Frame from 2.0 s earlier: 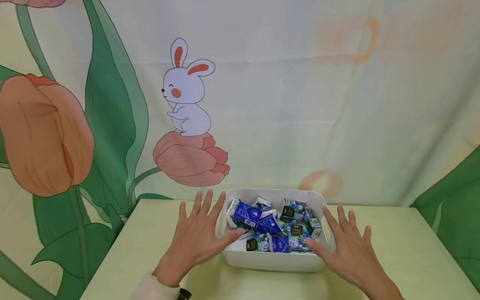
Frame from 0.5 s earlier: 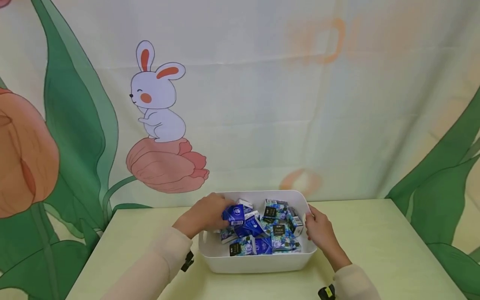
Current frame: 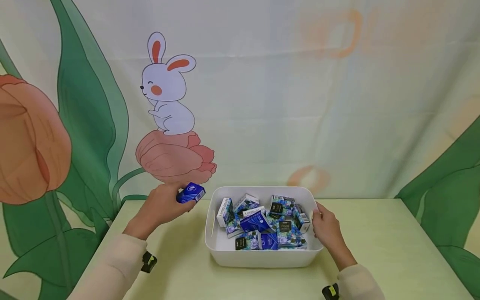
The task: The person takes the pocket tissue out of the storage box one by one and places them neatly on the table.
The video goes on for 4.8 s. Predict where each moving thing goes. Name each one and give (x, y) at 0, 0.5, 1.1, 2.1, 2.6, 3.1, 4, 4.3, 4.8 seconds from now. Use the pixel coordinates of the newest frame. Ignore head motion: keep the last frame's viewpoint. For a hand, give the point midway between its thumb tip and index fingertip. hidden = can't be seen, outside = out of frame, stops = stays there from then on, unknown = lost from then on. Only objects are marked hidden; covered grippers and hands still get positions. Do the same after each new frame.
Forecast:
dark blue tissue pack: (191, 193) (159, 217) hidden (160, 217) stops
floral tissue pack with black label: (224, 212) (224, 212) (224, 212) hidden hidden (231, 202) (175, 218) stops
left hand: (192, 191) (162, 212) (188, 190) (227, 206) (224, 205) (226, 207) (175, 213) (174, 218) (192, 202)

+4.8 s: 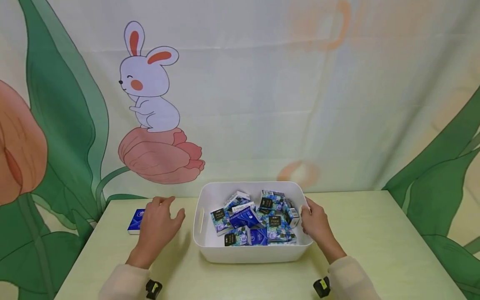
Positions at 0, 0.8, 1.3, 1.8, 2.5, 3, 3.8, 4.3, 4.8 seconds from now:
floral tissue pack with black label: (158, 220) (147, 216) stops
floral tissue pack with black label: (237, 238) (240, 236) (241, 236) (239, 236) (185, 192) (177, 219) (169, 220) (162, 220) (162, 220)
left hand: (181, 199) (235, 224) (239, 227) (236, 227) (189, 187) (178, 215) (181, 195) (222, 196) (241, 215)

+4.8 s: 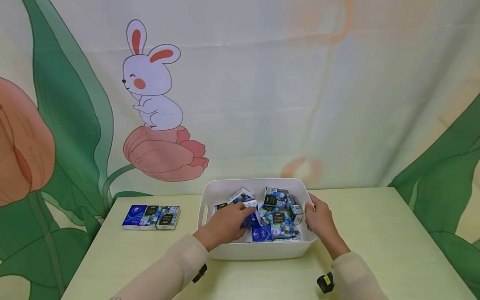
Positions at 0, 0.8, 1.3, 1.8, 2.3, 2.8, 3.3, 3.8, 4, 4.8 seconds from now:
dark blue tissue pack: (249, 217) (247, 215) (247, 217) (195, 181) (186, 212) (183, 215) stops
floral tissue pack with black label: (221, 208) (221, 208) (221, 208) (221, 208) (221, 208) (221, 208) (221, 208) (229, 214) (229, 215) (228, 204)
left hand: (244, 212) (239, 215) (239, 211) (196, 178) (187, 211) (190, 197) (217, 188) (225, 211) (225, 211) (223, 204)

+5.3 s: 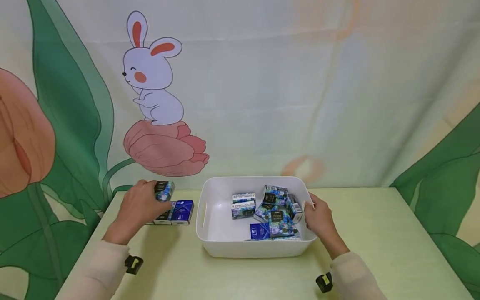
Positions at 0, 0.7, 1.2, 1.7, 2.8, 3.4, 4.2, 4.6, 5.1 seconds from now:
floral tissue pack with black label: (163, 191) (125, 229) (120, 231) stops
floral tissue pack with black label: (243, 210) (243, 210) (243, 210) (243, 210) (247, 209) (242, 219) (217, 201) (170, 204) (146, 228)
left hand: (168, 190) (131, 222) (178, 192) (232, 211) (240, 211) (233, 211) (215, 198) (173, 199) (149, 227)

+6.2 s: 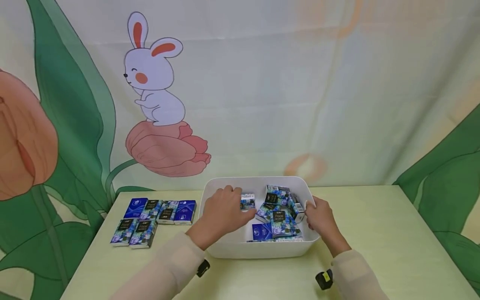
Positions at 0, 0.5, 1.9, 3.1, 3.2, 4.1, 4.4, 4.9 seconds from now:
floral tissue pack with black label: (282, 223) (283, 220) (230, 192) (165, 226) (164, 227) (161, 232) stops
floral tissue pack with black label: (247, 202) (247, 202) (247, 202) (247, 202) (247, 202) (246, 201) (246, 200) (240, 210)
left hand: (241, 200) (270, 222) (224, 191) (171, 218) (180, 207) (242, 201) (242, 203) (232, 207)

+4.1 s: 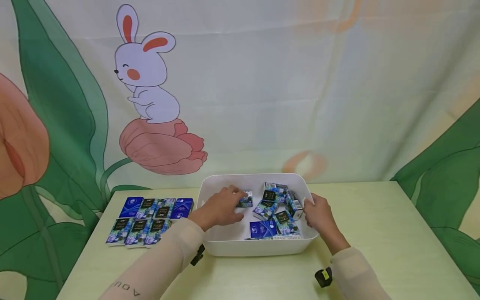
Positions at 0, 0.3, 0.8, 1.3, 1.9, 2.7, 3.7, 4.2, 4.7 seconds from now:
floral tissue pack with black label: (244, 199) (243, 199) (237, 209) (239, 217) (201, 196) (175, 226) (176, 229) stops
left hand: (240, 199) (240, 201) (230, 205) (232, 214) (199, 194) (178, 221) (208, 197) (242, 207) (256, 222)

